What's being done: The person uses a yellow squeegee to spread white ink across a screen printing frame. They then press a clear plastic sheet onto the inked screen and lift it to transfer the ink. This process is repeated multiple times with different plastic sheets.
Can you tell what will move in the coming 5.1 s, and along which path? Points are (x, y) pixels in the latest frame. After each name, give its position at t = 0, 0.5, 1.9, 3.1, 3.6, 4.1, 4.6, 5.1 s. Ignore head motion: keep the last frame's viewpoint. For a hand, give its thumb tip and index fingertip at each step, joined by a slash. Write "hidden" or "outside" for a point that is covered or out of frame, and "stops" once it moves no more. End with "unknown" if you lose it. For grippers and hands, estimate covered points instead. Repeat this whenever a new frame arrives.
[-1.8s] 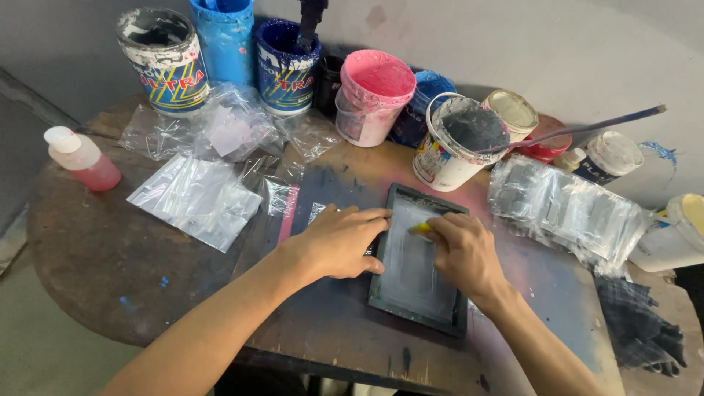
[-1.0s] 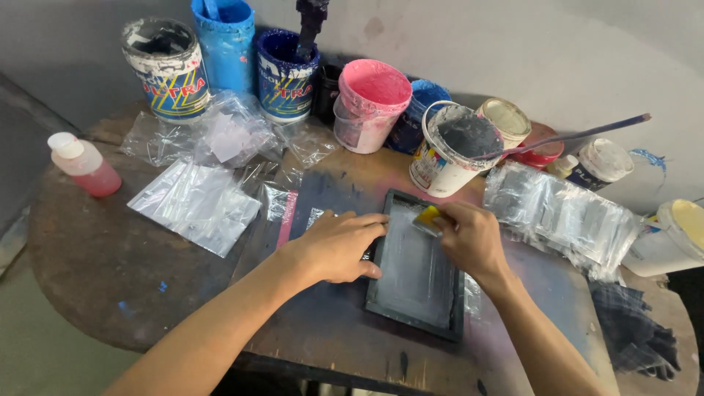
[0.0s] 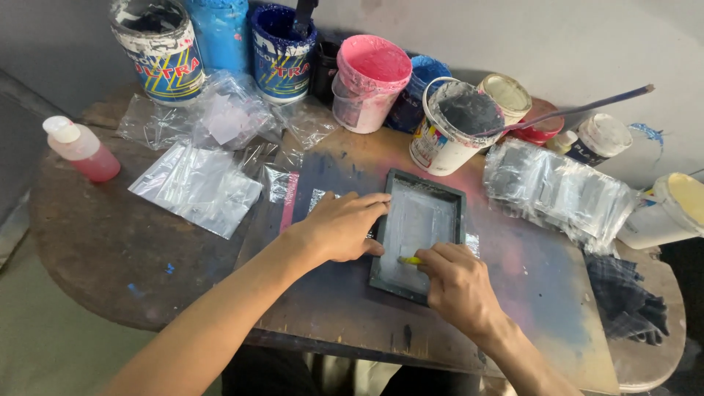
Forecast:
yellow squeegee: (410, 261) (451, 266) (484, 271) stops
screen printing frame: (418, 239) (417, 254) (473, 254) (467, 250) (465, 251) (463, 254) (481, 227) (440, 244)
clear plastic sheet: (371, 230) (371, 230) (389, 237) (389, 242) (390, 241) (390, 242) (437, 255) (434, 253)
left hand: (382, 251)/(386, 208) (379, 253)/(388, 210) (404, 208)/(371, 210) (397, 204)/(379, 211) (394, 204)/(377, 215) (391, 203)/(376, 216) (346, 172)/(329, 180) (343, 193)/(328, 202)
right hand: (431, 262)/(417, 260) (457, 252)/(456, 243) (480, 270)/(477, 244) (480, 272)/(477, 245) (481, 273)/(477, 246) (480, 272)/(477, 245) (488, 271)/(485, 240) (481, 275)/(481, 243)

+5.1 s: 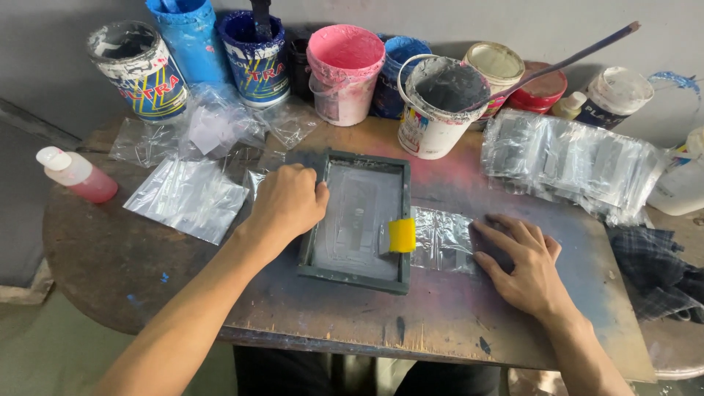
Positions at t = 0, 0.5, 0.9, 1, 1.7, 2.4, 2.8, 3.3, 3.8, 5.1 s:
screen printing frame: (357, 221) (363, 220) (356, 222) (355, 222) (342, 227) (346, 234) (346, 234) (346, 234) (346, 234) (390, 224)
clear plastic sheet: (427, 238) (428, 238) (428, 239) (427, 239) (428, 239) (429, 240) (453, 238) (459, 237) stops
left hand: (320, 185)/(308, 196) (324, 185)/(311, 196) (323, 186)/(309, 197) (323, 185)/(307, 198) (308, 188)/(298, 192) (301, 225)/(305, 207) (327, 232)/(325, 214) (331, 233)/(332, 204) stops
right hand: (478, 256)/(475, 222) (477, 255)/(475, 223) (477, 257)/(475, 224) (478, 256)/(474, 226) (477, 256)/(474, 224) (485, 258)/(481, 223) (505, 252)/(499, 220) (509, 252)/(503, 217) (448, 290)/(448, 264) (430, 290)/(431, 279)

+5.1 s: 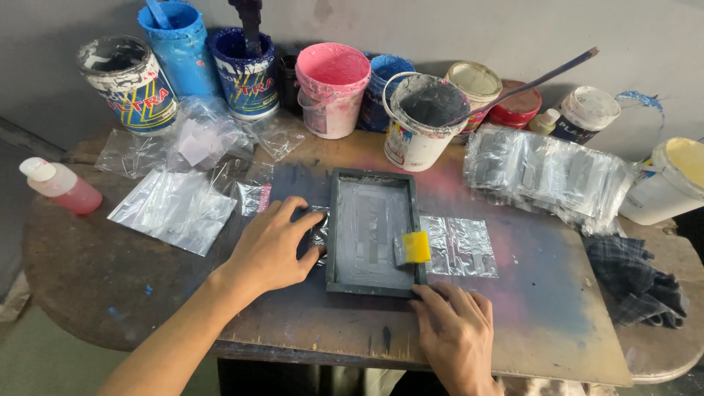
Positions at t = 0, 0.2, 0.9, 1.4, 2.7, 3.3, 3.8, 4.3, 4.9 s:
yellow squeegee: (414, 247) (414, 247) (414, 247) (414, 247) (402, 236) (372, 203) (366, 214) (362, 267) (355, 197)
screen printing frame: (374, 232) (375, 233) (374, 237) (371, 238) (338, 237) (319, 232) (322, 221) (321, 222) (317, 224)
clear plastic sheet: (447, 245) (447, 246) (447, 248) (445, 249) (366, 238) stops
left hand: (317, 248)/(319, 215) (317, 248)/(319, 215) (318, 249)/(318, 215) (318, 247)/(319, 215) (338, 257)/(334, 206) (333, 253)/(333, 209) stops
right hand: (417, 299)/(417, 288) (418, 301)/(419, 288) (419, 302)/(420, 289) (419, 302)/(420, 288) (422, 231)/(425, 238) (389, 201)/(389, 195) (384, 214)/(382, 218) (398, 263)/(383, 270) (376, 198)/(369, 199)

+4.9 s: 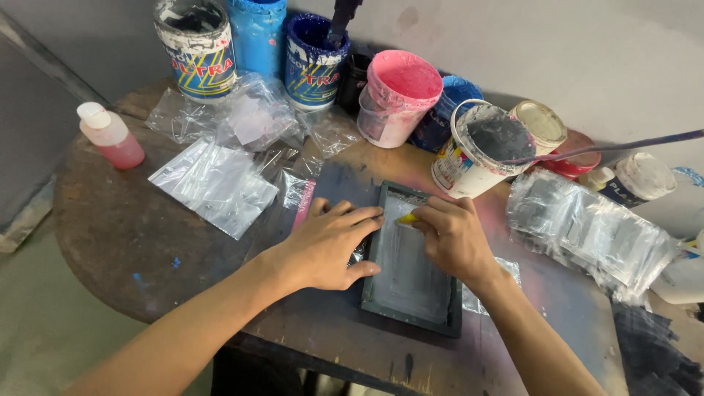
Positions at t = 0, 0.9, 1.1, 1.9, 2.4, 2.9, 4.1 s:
yellow squeegee: (408, 219) (431, 217) (424, 218) (428, 258) (411, 232) (410, 294) (422, 287)
right hand: (422, 221)/(415, 221) (436, 216)/(436, 215) (433, 220)/(430, 218) (444, 264)/(437, 258) (426, 232)/(420, 233) (420, 295)/(414, 296) (433, 290)/(430, 292)

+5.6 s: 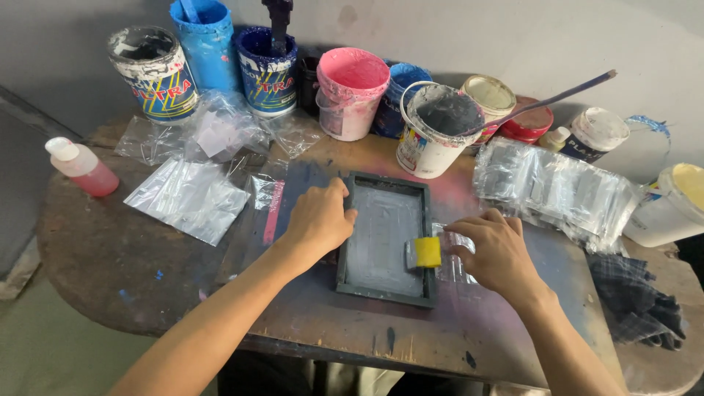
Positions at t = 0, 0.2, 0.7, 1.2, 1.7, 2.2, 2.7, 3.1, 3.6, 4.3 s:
screen printing frame: (386, 239) (386, 240) (386, 239) (387, 239) (387, 237) (387, 236) (387, 239) (390, 240) (336, 190) (339, 232)
clear plastic sheet: (451, 259) (449, 259) (448, 264) (447, 265) (447, 264) (447, 263) (447, 265) (451, 266) (417, 249) (418, 250)
left hand: (350, 214)/(340, 198) (350, 211)/(336, 197) (352, 209)/(337, 207) (350, 204)/(340, 210) (351, 202)/(342, 204) (351, 202)/(343, 204) (351, 203)/(342, 209) (349, 204)/(341, 211) (288, 150)/(280, 156) (304, 198)/(292, 200)

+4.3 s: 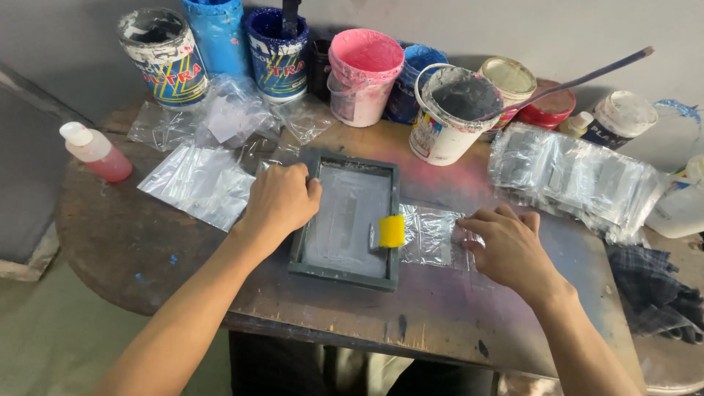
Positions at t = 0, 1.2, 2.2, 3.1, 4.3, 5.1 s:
left hand: (313, 184)/(302, 186) (313, 184)/(302, 187) (310, 185)/(307, 177) (310, 177)/(309, 166) (316, 175)/(314, 165) (315, 179)/(314, 169)
right hand: (469, 246)/(461, 226) (468, 246)/(460, 226) (465, 245)/(456, 228) (468, 247)/(460, 229) (409, 263)/(415, 221) (425, 258)/(424, 223)

